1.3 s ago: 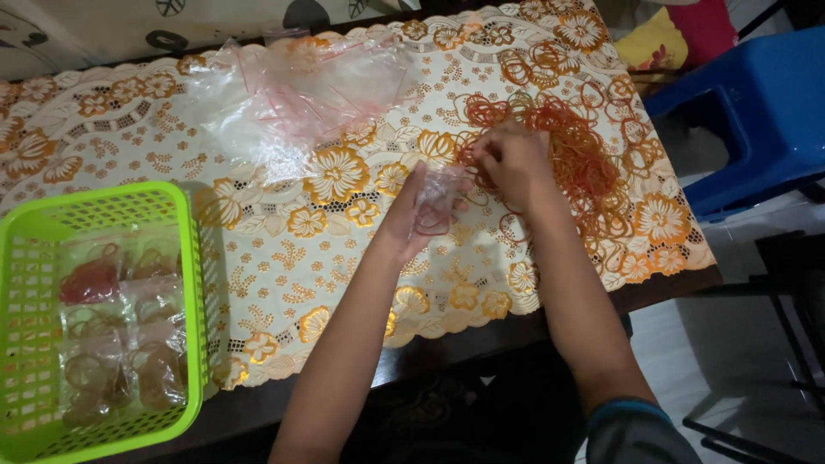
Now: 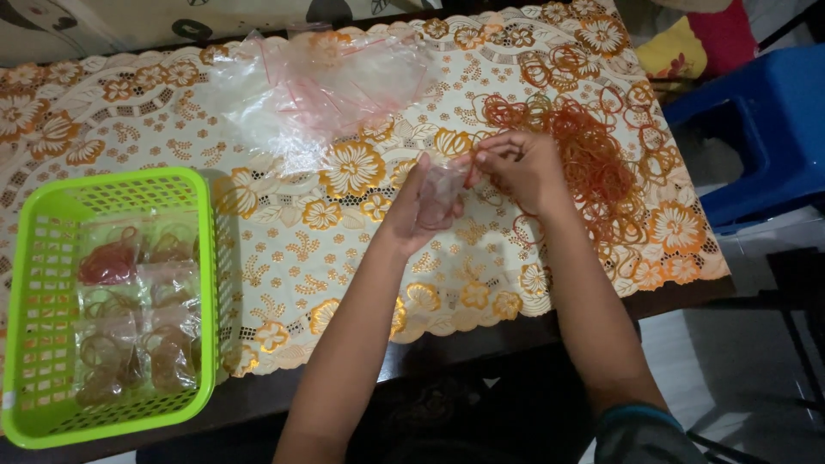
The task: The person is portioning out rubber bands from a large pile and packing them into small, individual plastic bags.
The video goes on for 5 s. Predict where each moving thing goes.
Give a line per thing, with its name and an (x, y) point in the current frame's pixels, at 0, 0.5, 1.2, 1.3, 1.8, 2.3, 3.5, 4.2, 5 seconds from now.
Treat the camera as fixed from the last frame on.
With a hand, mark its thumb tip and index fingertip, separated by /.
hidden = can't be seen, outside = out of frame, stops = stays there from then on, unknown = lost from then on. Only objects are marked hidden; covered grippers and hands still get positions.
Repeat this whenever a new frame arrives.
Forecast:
small clear plastic bag with rubber bands: (438, 193) (432, 193) (435, 197) (439, 198) (455, 204) (457, 215) (461, 213) stops
small bunch of red rubber bands: (476, 165) (477, 171) (459, 204) (462, 204) (481, 166) hidden hidden hidden hidden
left hand: (424, 151)/(471, 156) (406, 147)/(468, 162) (414, 155)/(470, 172) (419, 156)/(475, 174) (451, 160)/(479, 184) (467, 183)/(481, 196) (471, 194)/(477, 210) (472, 188)/(487, 199) (469, 174)/(482, 197)
right hand: (476, 166)/(479, 151) (504, 159)/(486, 142) (471, 203)/(463, 206) (480, 207)/(473, 208) (482, 168)/(478, 169) (472, 187)/(461, 199) (474, 215)/(475, 223) (468, 226)/(477, 236) (481, 206)/(471, 197)

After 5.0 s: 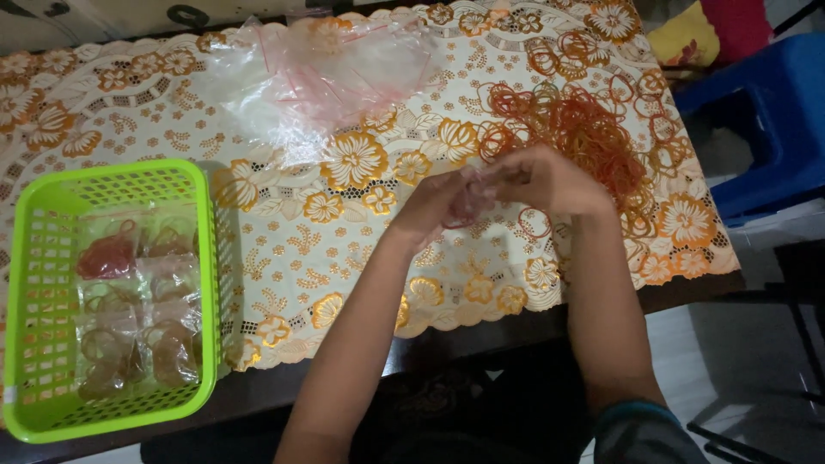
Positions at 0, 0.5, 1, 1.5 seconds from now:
small clear plastic bag with rubber bands: (467, 200) (465, 205) (488, 155) (492, 139)
left hand: (473, 165)/(487, 188) (475, 170)/(493, 192) (459, 157)/(482, 171) (470, 175)/(475, 163)
right hand: (485, 199)/(475, 189) (488, 196)/(480, 196) (505, 142)/(504, 136) (520, 121)/(519, 116)

